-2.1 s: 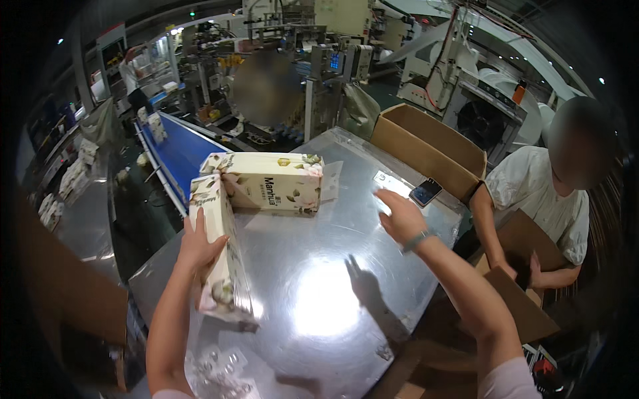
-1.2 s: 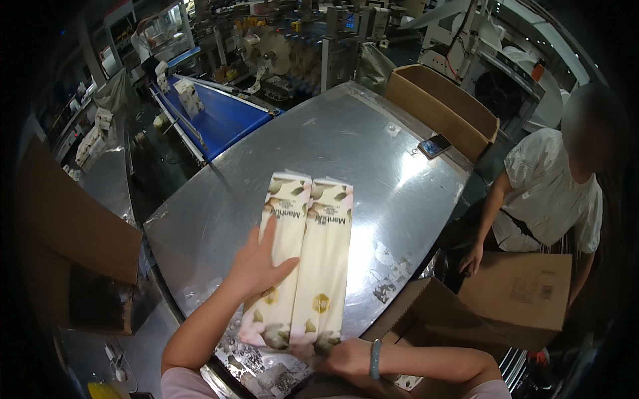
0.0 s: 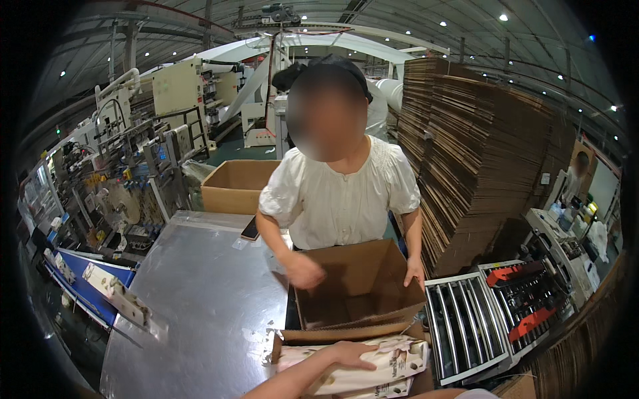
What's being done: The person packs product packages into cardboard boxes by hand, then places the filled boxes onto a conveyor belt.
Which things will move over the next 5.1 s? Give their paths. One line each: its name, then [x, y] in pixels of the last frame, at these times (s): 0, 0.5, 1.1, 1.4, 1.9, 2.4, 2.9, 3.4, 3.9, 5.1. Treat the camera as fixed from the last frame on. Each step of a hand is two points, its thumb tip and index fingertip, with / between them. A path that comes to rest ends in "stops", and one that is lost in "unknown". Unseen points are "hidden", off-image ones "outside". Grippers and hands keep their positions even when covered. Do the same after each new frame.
floral tissue pack: [354, 359] [346, 374] [346, 384] stops
floral tissue pack: [359, 388] [345, 397] outside stops
clear plastic adhesive hooks: hidden hidden outside outside outside [183, 397] [309, 387] [338, 370] [355, 379] hidden
left hand: [372, 368]/[376, 348] [344, 382]/[347, 378] outside outside outside outside [305, 394]/[302, 389] [326, 376]/[326, 375] [341, 377]/[342, 377] [282, 391]/[175, 324]
right hand: [344, 393]/[345, 379] [364, 386]/[365, 366] [370, 370]/[370, 365] [371, 380]/[371, 375] [363, 380]/[366, 376] [318, 383]/[309, 380] [319, 383]/[319, 377] [365, 361]/[368, 354] [367, 375]/[369, 376] [532, 381]/[526, 358]

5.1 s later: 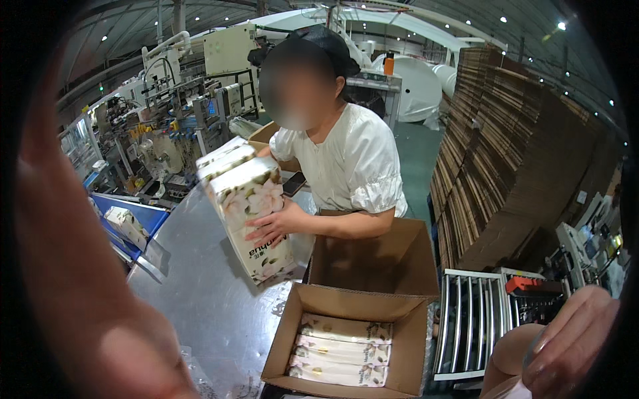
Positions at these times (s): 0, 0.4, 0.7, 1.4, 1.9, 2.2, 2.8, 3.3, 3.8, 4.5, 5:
floral tissue pack: [127, 226] [127, 226] [127, 226] [127, 226] [127, 226] [123, 208] [208, 288] [212, 272] [233, 252] [345, 375] [336, 366]
floral tissue pack: hidden [58, 214] [58, 214] [58, 214] [58, 214] [58, 214] [116, 225] [168, 259] [184, 253] [353, 344] [343, 343]
floral tissue pack: hidden hidden hidden hidden hidden hidden [96, 207] [96, 207] [96, 207] [96, 207] [173, 241]
brown cardboard box: [347, 344] [347, 344] [347, 344] [347, 344] [356, 334] [340, 332] [351, 339] stops
left hand: [263, 293]/[188, 183] [308, 258]/[284, 172] [310, 254]/[304, 172] [119, 204]/[84, 135] [181, 221]/[171, 218] [190, 236]/[178, 234] [182, 258]/[171, 242] [213, 286]/[211, 278] [203, 311]/[205, 283] [361, 353]/[361, 334] [204, 231]/[194, 220]
right hand: [522, 370]/[522, 336] outside/[536, 362] outside/[560, 361] unknown

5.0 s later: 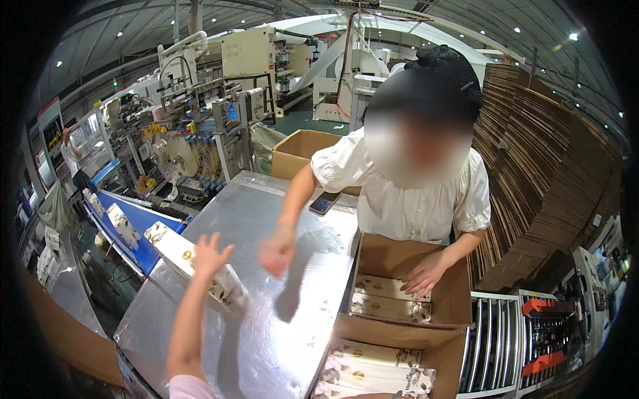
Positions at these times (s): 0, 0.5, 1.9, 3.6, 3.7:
floral tissue pack: [195, 262] [238, 311] [393, 352] hidden hidden
brown cardboard box: [389, 361] [389, 361] [389, 361] [385, 373] [398, 373]
left hand: [231, 253]/[218, 239] [232, 338]/[223, 309] [330, 366]/[319, 344] [335, 359]/[325, 346] [340, 359]/[326, 347]
right hand: outside/[341, 398] [366, 395]/[380, 365] outside/[473, 372] [442, 366]/[436, 371] [448, 364]/[441, 370]

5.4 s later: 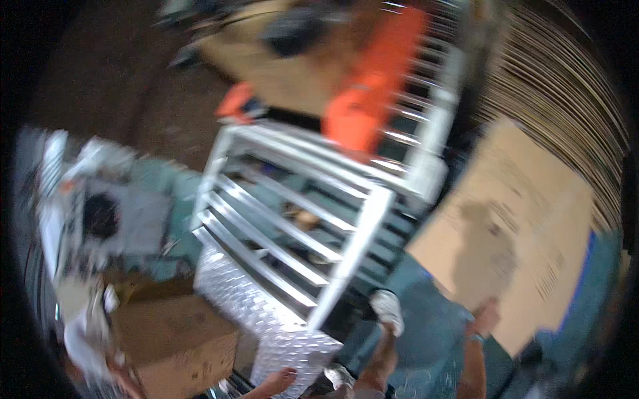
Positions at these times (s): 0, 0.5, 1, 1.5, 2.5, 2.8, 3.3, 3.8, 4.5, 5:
brown cardboard box: [509, 229] outside hidden hidden outside outside outside outside [204, 378] outside
left hand: [298, 372]/[298, 369] [287, 397]/[287, 390] outside outside outside outside outside outside outside/[207, 395] outside
right hand: [483, 314]/[498, 305] outside/[549, 386] unknown

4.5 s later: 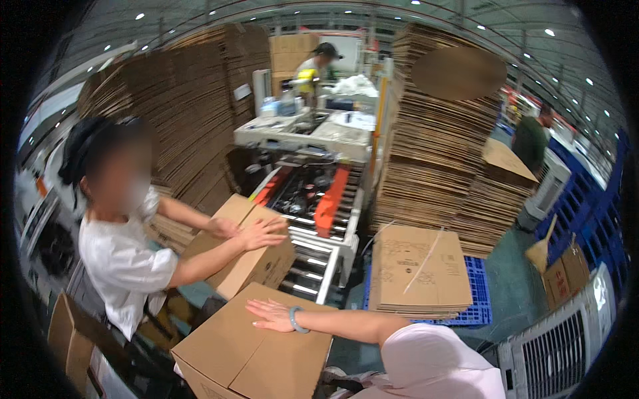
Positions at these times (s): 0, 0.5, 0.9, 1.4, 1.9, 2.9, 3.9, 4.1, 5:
brown cardboard box: [255, 349] [242, 367] [246, 398] outside outside outside outside stops
left hand: outside outside/[216, 388] outside outside unknown
right hand: [257, 328]/[249, 309] [287, 320]/[284, 327] [247, 354]/[235, 327] [246, 345]/[219, 328] [242, 334]/[216, 322] [239, 352]/[226, 330] [266, 288]/[264, 287] [204, 339]/[201, 337] unknown

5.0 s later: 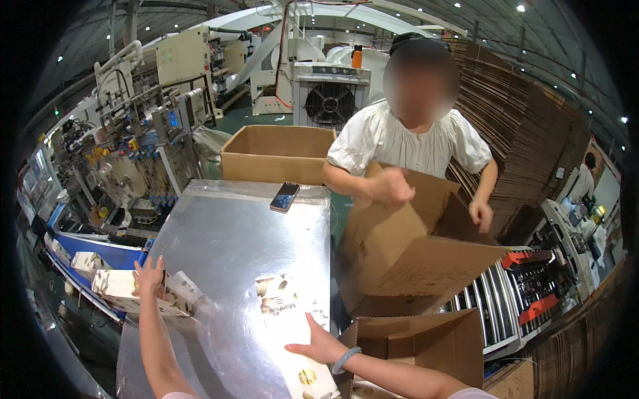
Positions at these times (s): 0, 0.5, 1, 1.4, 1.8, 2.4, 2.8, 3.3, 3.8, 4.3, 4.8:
floral tissue pack: [295, 339] [274, 331] [333, 296] [484, 336] [399, 362] [379, 367] stops
floral tissue pack: [138, 292] [228, 323] [251, 321] [440, 337] [399, 333] [381, 345] stops
clear plastic adhesive hooks: hidden hidden hidden hidden hidden outside outside outside outside [348, 383] [374, 372]
left hand: [163, 264]/[150, 261] [239, 352]/[221, 327] [264, 375]/[244, 328] [429, 397]/[436, 349] [401, 331]/[400, 320] [318, 398]/[310, 386] outside [236, 397]/[232, 395] outside/[299, 390] [324, 392]/[316, 383] [350, 373]/[347, 362]
right hand: [285, 348]/[308, 313] [259, 327]/[271, 302] [330, 363]/[315, 335] outside/[402, 393] [378, 380]/[380, 385] [395, 362]/[392, 338] [396, 339]/[394, 334] [369, 369]/[356, 361] [379, 350]/[380, 352] [389, 345]/[390, 346] [369, 371]/[362, 371]

